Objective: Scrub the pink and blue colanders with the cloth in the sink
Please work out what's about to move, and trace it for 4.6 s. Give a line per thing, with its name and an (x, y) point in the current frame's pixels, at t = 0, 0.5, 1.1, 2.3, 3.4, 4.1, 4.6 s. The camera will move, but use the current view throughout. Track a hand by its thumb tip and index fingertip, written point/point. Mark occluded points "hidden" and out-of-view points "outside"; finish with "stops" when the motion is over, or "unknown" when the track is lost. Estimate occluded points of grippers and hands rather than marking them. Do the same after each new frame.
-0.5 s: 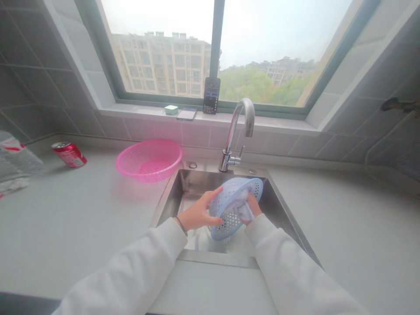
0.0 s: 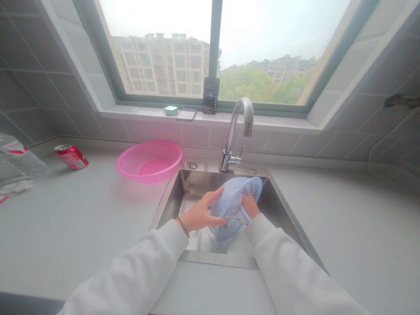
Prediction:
blue plastic colander: (235, 206) (236, 202) (235, 204) (236, 207) (233, 203) (229, 200) (228, 200)
pale lavender cloth: (240, 208) (238, 199) (225, 215) (244, 202) (232, 196) (215, 220) (216, 220)
left hand: (225, 222)/(222, 186) (227, 218)/(220, 185) (223, 213)/(218, 185) (221, 215)/(221, 186) (226, 212)/(216, 181) (214, 191)/(214, 177) (215, 192)/(213, 178)
right hand: (229, 196)/(229, 189) (233, 190)/(235, 181) (222, 203)/(220, 190) (233, 195)/(232, 192) (225, 195)/(228, 183) (215, 216)/(206, 210) (216, 214)/(207, 208)

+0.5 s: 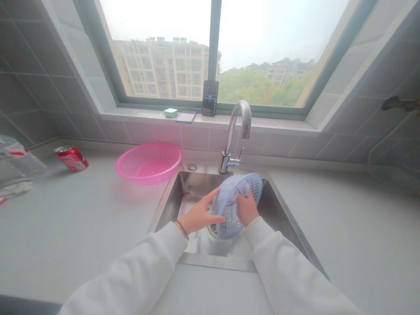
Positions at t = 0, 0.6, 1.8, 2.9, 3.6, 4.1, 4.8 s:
blue plastic colander: (235, 204) (233, 206) (235, 209) (232, 205) (227, 201) (227, 201) (231, 200)
pale lavender cloth: (237, 200) (223, 217) (243, 204) (231, 198) (214, 222) (214, 222) (221, 202)
left hand: (225, 220)/(218, 187) (222, 215)/(217, 187) (220, 217)/(220, 188) (224, 214)/(215, 183) (213, 193)/(213, 179) (213, 193)/(212, 180) (217, 196)/(214, 180)
right hand: (231, 192)/(234, 183) (220, 205)/(219, 192) (231, 197)/(231, 194) (223, 197)/(227, 185) (214, 218)/(205, 212) (215, 216)/(206, 209) (215, 199)/(212, 187)

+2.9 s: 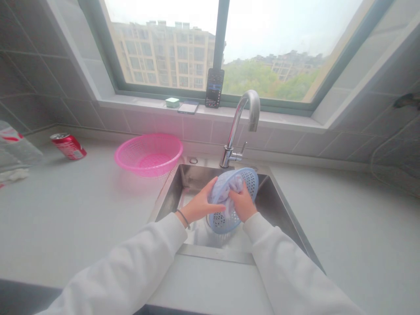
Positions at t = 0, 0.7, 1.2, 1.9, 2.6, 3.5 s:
pale lavender cloth: (232, 192) (214, 215) (215, 215) (223, 196) (230, 192) (232, 187)
left hand: (225, 208)/(216, 177) (215, 187)/(215, 173) (215, 187)/(214, 174) (219, 191)/(216, 174) (225, 198)/(218, 177) (219, 189)/(222, 176)
right hand: (225, 191)/(229, 180) (214, 212)/(205, 205) (216, 210)/(206, 203) (216, 193)/(214, 181) (225, 190)/(226, 180) (234, 184)/(237, 176)

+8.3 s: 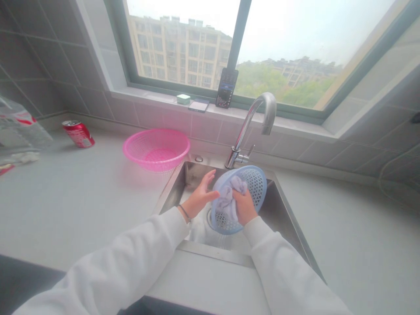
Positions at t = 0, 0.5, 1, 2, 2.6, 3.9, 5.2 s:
pale lavender cloth: (230, 197) (223, 206) (220, 215) (239, 203) (226, 211) hidden (223, 226)
left hand: (224, 194)/(217, 172) (227, 196)/(224, 177) (225, 197)/(224, 178) (228, 209)/(228, 181) (226, 203)/(228, 182) (228, 209)/(222, 175) (226, 207)/(228, 183)
right hand: (228, 189)/(230, 181) (220, 198)/(222, 187) (218, 203)/(215, 192) (233, 191)/(232, 184) (223, 198)/(222, 189) unknown

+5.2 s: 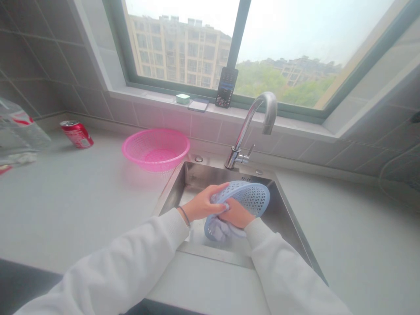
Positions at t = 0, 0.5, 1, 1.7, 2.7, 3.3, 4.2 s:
pale lavender cloth: (224, 227) (224, 209) (230, 204) (232, 197) (244, 192) (243, 190) (240, 192)
left hand: (227, 208)/(228, 183) (226, 196)/(226, 179) (228, 208)/(226, 180) (227, 202)/(225, 179) (229, 209)/(222, 179) (230, 199)/(228, 180) (229, 195)/(228, 180)
right hand: (218, 210)/(213, 203) (222, 202)/(220, 194) (229, 196)/(228, 186) (233, 190)/(236, 184) (241, 186)/(244, 181) (242, 187)/(246, 183) (238, 187)/(241, 180)

